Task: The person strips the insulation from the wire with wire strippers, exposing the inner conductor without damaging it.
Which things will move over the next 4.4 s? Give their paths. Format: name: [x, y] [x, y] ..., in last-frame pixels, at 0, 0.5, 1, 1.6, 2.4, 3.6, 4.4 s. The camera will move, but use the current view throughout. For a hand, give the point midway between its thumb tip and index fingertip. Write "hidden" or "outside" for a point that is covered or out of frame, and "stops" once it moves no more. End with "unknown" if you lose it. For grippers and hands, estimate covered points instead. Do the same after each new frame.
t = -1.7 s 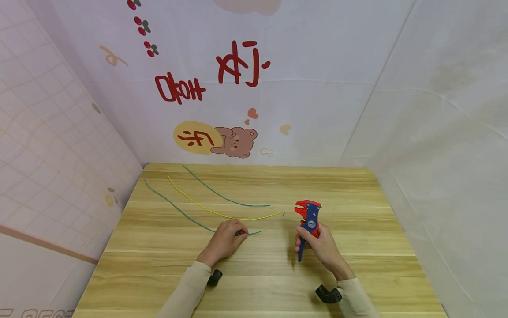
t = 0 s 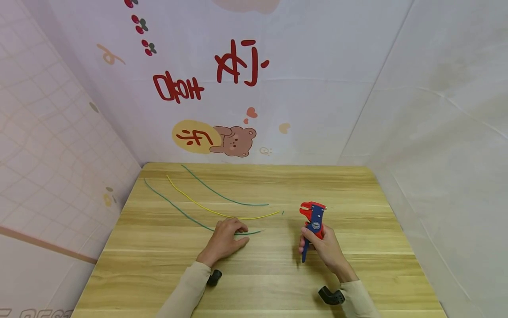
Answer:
left hand: [247, 238] [249, 234] [251, 229] [252, 222] [252, 214] [249, 222] [248, 223]

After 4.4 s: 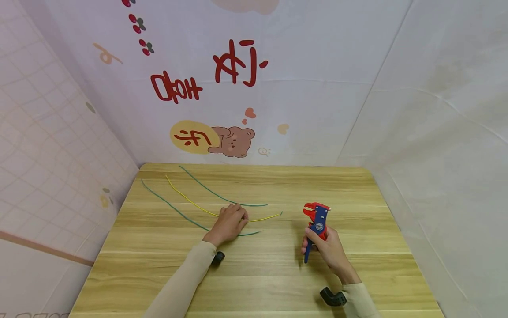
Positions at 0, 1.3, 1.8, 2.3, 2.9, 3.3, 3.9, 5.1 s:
red and blue wire stripper: [317, 225] [317, 226] [315, 226] [314, 226] [313, 227] [310, 227] [304, 228] [300, 230]
right hand: [306, 233] [305, 233] [305, 233] [303, 233] [302, 235] [300, 235] [295, 236] [290, 240]

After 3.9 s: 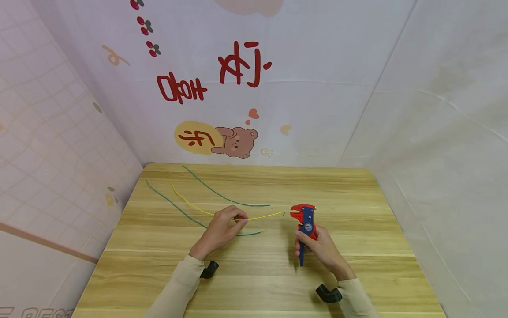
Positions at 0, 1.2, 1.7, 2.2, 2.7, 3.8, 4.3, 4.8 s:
right hand: [297, 235] [293, 239] [291, 243] stops

